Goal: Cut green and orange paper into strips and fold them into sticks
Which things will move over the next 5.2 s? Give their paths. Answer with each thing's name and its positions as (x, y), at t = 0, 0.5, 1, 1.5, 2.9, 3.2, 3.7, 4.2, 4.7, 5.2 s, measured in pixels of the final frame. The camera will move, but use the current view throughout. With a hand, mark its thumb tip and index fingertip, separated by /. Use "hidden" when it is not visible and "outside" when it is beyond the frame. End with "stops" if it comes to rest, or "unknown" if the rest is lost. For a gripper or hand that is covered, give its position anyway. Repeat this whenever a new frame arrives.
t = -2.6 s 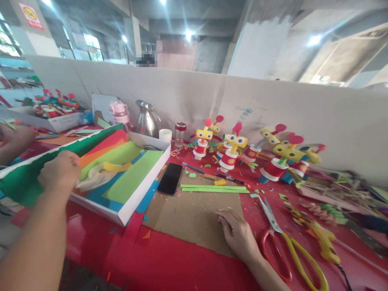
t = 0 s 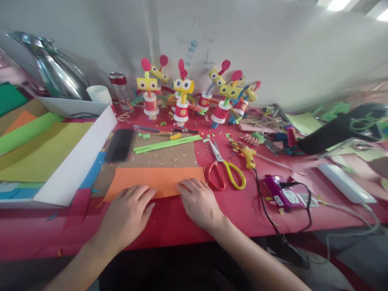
orange paper sheet: (159, 181) (167, 176) (166, 176) (160, 176) (163, 177) (165, 173) (145, 132) (146, 138) (142, 141) (140, 143)
left hand: (146, 200)/(154, 191) (143, 170)/(134, 176) (144, 171)/(136, 172) (148, 192)/(148, 177) (144, 178)/(142, 171) (141, 172)/(138, 172) (153, 142)/(151, 142) (144, 143)/(153, 142) (151, 144)/(147, 145) (148, 143)/(147, 145)
right hand: (185, 193)/(178, 189) (197, 176)/(191, 163) (198, 174)/(190, 166) (189, 185)/(181, 177) (186, 177)/(184, 172) (187, 164)/(187, 158) (157, 157)/(159, 160) (159, 166)/(160, 166) (161, 161)/(165, 156) (161, 160)/(168, 155)

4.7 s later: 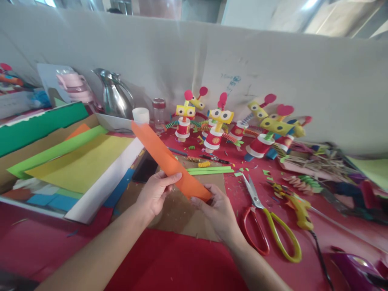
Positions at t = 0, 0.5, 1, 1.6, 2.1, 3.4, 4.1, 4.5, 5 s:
orange paper sheet: (172, 165) (169, 166) (173, 166) (188, 164) (189, 172) (180, 186) (178, 156) (150, 150) (161, 153)
scissors with red and yellow handles: (262, 211) (262, 211) (262, 211) (262, 211) (262, 211) (262, 211) (262, 211) (262, 211) (271, 209)
left hand: (184, 174)/(178, 173) (182, 172)/(178, 172) (157, 154)/(156, 154) (141, 144)/(152, 141) (201, 173)/(198, 167) (187, 170)/(186, 170) (190, 172)/(187, 168) (165, 161)/(162, 157) (175, 166)/(169, 160)
right hand: (192, 197)/(196, 189) (192, 196)/(198, 188) (200, 193)/(206, 183) (226, 193)/(223, 190) (226, 194)/(212, 185) (201, 208)/(199, 214) (207, 197)/(204, 206) (263, 221)/(263, 212) (273, 225)/(274, 207)

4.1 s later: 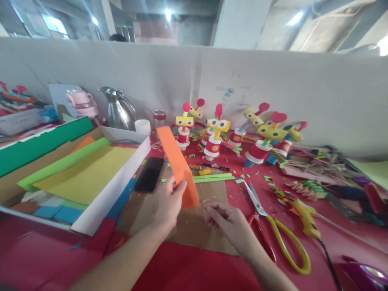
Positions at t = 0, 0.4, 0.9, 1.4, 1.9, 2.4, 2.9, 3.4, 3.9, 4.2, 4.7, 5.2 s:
orange paper sheet: (178, 166) (151, 160) (162, 163) (157, 155) (156, 156) (166, 160) (163, 156) (170, 156) (169, 164) (175, 170) (179, 169) (174, 175)
scissors with red and yellow handles: (266, 217) (266, 217) (274, 217) (220, 207) (210, 218) (211, 215) (214, 211) (215, 210) (208, 213) (210, 213) (212, 211) (214, 212)
left hand: (190, 181)/(187, 177) (166, 171)/(163, 167) (175, 176)/(170, 169) (168, 166)/(162, 159) (168, 166)/(162, 160) (176, 172)/(170, 164) (178, 173)/(170, 163) (184, 176)/(176, 165) (173, 171)/(173, 167) (178, 174)/(180, 170) (182, 175)/(184, 172) (175, 170)/(178, 167)
right hand: (208, 206)/(206, 215) (267, 230)/(267, 220) (278, 234)/(277, 215) (233, 204)/(208, 203) (219, 212)/(195, 215) (218, 208)/(196, 213) (224, 205)/(205, 221) (226, 202)/(205, 213) (220, 206)/(196, 215) (223, 204)/(198, 213) (228, 201)/(200, 212) (228, 203)/(200, 213)

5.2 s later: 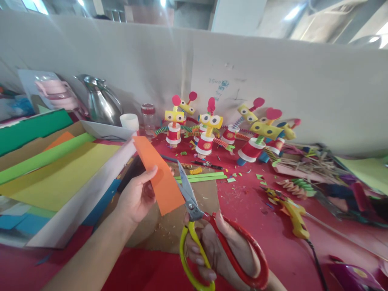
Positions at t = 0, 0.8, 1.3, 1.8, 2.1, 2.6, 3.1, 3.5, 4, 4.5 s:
orange paper sheet: (159, 175) (163, 172) (163, 171) (162, 178) (164, 182) (168, 185) (169, 191) (171, 194) (173, 199) (152, 175)
left hand: (160, 170)/(164, 167) (169, 174)/(169, 169) (173, 177)/(172, 171) (164, 173)/(168, 170) (168, 175)/(171, 173) (171, 178)/(172, 174) (171, 176)/(174, 176) (172, 177)/(174, 178) (167, 174)/(171, 170) (146, 161)/(143, 162)
right hand: (215, 209)/(185, 220) (212, 211)/(188, 230) (216, 208)/(188, 204) (213, 211)/(183, 201) (218, 208)/(184, 199) (221, 207)/(185, 199) (216, 208)/(180, 202) (219, 208)/(182, 199) (220, 209)/(183, 203) (228, 214)/(195, 221)

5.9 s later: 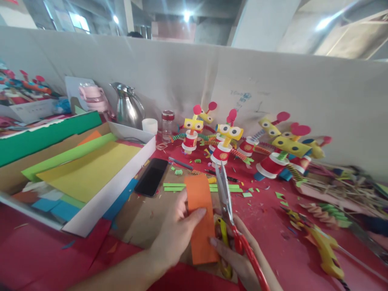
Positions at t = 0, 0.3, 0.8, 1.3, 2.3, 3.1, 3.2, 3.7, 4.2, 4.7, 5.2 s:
orange paper sheet: (201, 217) (168, 165) (170, 178) (164, 172) (173, 176) (184, 184) (183, 185) (180, 187) (187, 194) (186, 200) (189, 203)
scissors with red and yellow handles: (230, 229) (228, 226) (213, 239) (212, 247) (217, 238) (218, 235) (216, 236) (217, 235) (223, 234) (219, 235) (223, 236)
left hand: (210, 209)/(206, 193) (180, 177)/(177, 168) (174, 178)/(173, 167) (166, 170)/(165, 160) (186, 186)/(181, 175) (181, 179)/(182, 176) (181, 181)/(183, 177) (180, 183)/(181, 176) (187, 190)/(188, 179) (185, 185)/(188, 177) (188, 188)/(190, 182)
right hand: (212, 235)/(214, 212) (214, 230)/(212, 214) (228, 230)/(191, 233) (222, 236)/(186, 248) (233, 228)/(197, 237) (234, 223)/(199, 233) (232, 223)/(198, 231) (234, 224)/(201, 229) (238, 222)/(202, 227) (234, 224)/(206, 261) (238, 228)/(203, 254)

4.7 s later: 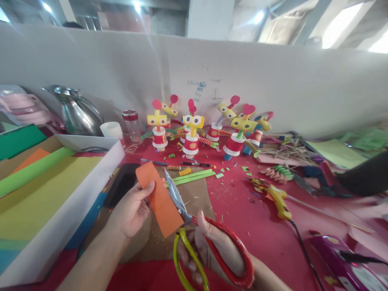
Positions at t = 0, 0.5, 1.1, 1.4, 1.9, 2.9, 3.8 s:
orange paper sheet: (159, 199) (161, 201) (166, 212) (162, 207) (153, 200) (158, 187) (146, 185)
scissors with red and yellow handles: (189, 223) (191, 223) (190, 222) (198, 212) (209, 211) hidden (247, 216)
left hand: (155, 184)/(158, 176) (158, 187)/(160, 181) (160, 183)/(163, 178) (152, 181)/(156, 175) (156, 185)/(151, 177) (163, 188)/(160, 185) (154, 180)/(158, 191)
right hand: (202, 208)/(182, 252) (203, 210)/(177, 247) (198, 211)/(176, 245) (210, 204)/(182, 214) (204, 218)/(203, 213) unknown

